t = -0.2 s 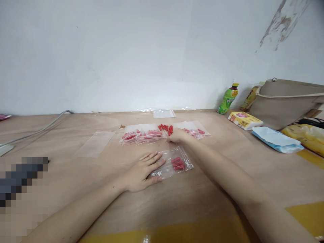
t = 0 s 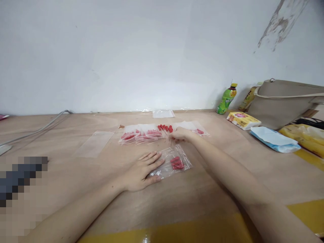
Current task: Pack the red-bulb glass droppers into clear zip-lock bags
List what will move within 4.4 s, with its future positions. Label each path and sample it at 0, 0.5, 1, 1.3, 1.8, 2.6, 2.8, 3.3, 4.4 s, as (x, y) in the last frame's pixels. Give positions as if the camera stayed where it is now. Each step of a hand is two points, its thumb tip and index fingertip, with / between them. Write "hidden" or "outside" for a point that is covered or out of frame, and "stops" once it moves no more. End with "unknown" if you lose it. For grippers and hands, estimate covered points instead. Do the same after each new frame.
red-bulb glass dropper: (171, 138) (200, 136) (191, 147) (181, 150) (174, 157) (170, 158) (170, 158) (170, 158) hidden
red-bulb glass dropper: (171, 129) (171, 129) (171, 129) (171, 129) (171, 129) (171, 129) (171, 129) (174, 122) (179, 150)
right hand: (170, 138)/(173, 139) (193, 141)/(196, 137) (188, 143)/(192, 141) (187, 144)/(188, 142) (182, 153)/(183, 152) (182, 135)/(181, 137) (174, 125)/(174, 126) (172, 119)/(173, 122) (185, 145)/(188, 145)

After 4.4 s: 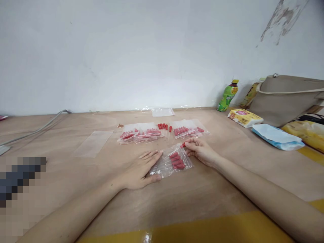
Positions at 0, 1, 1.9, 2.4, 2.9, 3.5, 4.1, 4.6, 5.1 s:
clear zip-lock bag: (171, 160) (171, 160) (172, 160) (190, 128) (177, 127) stops
clear zip-lock bag: (94, 144) (94, 144) (94, 144) (94, 144) (94, 144) (94, 142) (143, 137) (155, 156) (156, 157)
red-bulb glass dropper: (179, 149) (170, 155) hidden hidden hidden hidden hidden hidden hidden
right hand: (185, 143)/(188, 143) (179, 151)/(176, 151) (177, 153)/(175, 153) (200, 124)/(197, 122) (180, 128)/(182, 128) (185, 136)/(185, 137) (181, 145)/(180, 146) (178, 159)/(171, 157) (179, 180)/(165, 163)

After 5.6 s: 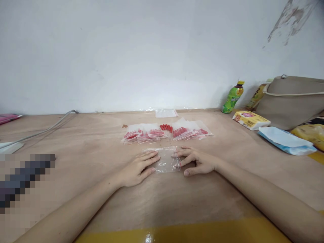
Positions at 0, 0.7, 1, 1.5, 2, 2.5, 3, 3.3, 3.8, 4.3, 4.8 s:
red-bulb glass dropper: (171, 132) (171, 132) (170, 131) (174, 122) (190, 144) (177, 158) (167, 163) stops
left hand: (155, 169)/(161, 157) (156, 169)/(163, 157) (157, 169)/(163, 157) (157, 169)/(163, 157) (156, 168)/(163, 157) (157, 170)/(163, 156) (157, 169)/(164, 158) (157, 169)/(162, 157) (156, 169)/(152, 168) (157, 171)/(162, 158) (157, 171)/(162, 159)
right hand: (186, 176)/(176, 169) (172, 128)/(175, 126) (172, 131)/(170, 129) (177, 121)/(177, 119) (195, 137)/(198, 133) (184, 159)/(184, 156) (178, 161)/(176, 153) (176, 161)/(177, 158) (176, 158)/(181, 158) (178, 133)/(176, 136) (168, 128)/(169, 128)

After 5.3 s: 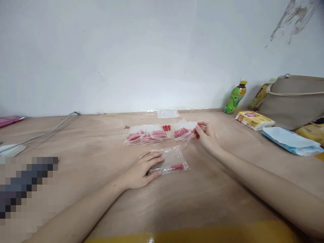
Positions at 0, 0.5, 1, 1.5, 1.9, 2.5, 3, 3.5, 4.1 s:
red-bulb glass dropper: (192, 136) (187, 149) (172, 161) (169, 163) (169, 163) (169, 163) (169, 163) hidden hidden
red-bulb glass dropper: (170, 130) (170, 130) (170, 130) (170, 130) (170, 130) (185, 123) (185, 149) (175, 158) (169, 160)
right hand: (194, 125)/(197, 124) (193, 142)/(197, 142) (181, 160)/(183, 158) (184, 148)/(182, 149) (170, 127)/(171, 128) (186, 117)/(186, 115) (192, 144)/(196, 144) (183, 156)/(182, 154) (185, 138)/(183, 138)

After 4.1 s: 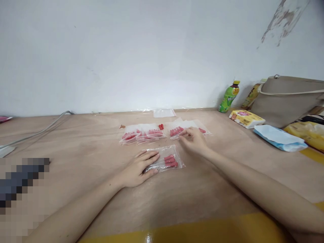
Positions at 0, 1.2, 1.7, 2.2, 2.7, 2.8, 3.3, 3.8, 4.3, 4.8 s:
red-bulb glass dropper: (160, 130) (189, 135) (191, 141) (178, 148) (167, 154) (166, 154) (164, 155) (164, 155) (164, 155) hidden
red-bulb glass dropper: (163, 129) (163, 129) (163, 129) (163, 129) (163, 129) (163, 129) (163, 129) (168, 126) (194, 139) (178, 148)
right hand: (181, 137)/(179, 137) (190, 125)/(192, 124) (198, 132)/(200, 134) (186, 143)/(188, 142) (175, 151)/(174, 150) (174, 150)/(174, 151) (175, 129)/(173, 131) (166, 123)/(167, 122) (195, 130)/(198, 131) (182, 145)/(186, 142)

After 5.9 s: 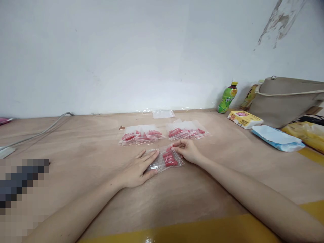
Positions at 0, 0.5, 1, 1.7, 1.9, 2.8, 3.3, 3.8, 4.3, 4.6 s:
clear zip-lock bag: (165, 159) (166, 159) (168, 158) (168, 131) (168, 131) hidden hidden hidden hidden hidden
pile of bagged droppers: (141, 134) (141, 134) (141, 134) (141, 134) (141, 134) (123, 136) (107, 137) stops
pile of bagged droppers: (190, 129) (190, 129) (190, 129) (190, 129) (190, 129) (164, 131) (147, 132) (136, 133) stops
zip-lock bag of droppers: hidden hidden hidden hidden hidden hidden (161, 132) (163, 132) (169, 135) (166, 135)
right hand: (172, 149)/(173, 148) (175, 146)/(172, 147) (173, 149)/(172, 149) (169, 132)/(171, 134) (176, 134)/(179, 139) (157, 135)/(161, 129) (164, 133)/(161, 129) (177, 139)/(171, 135) (178, 148)/(174, 135) (178, 145)/(175, 138)

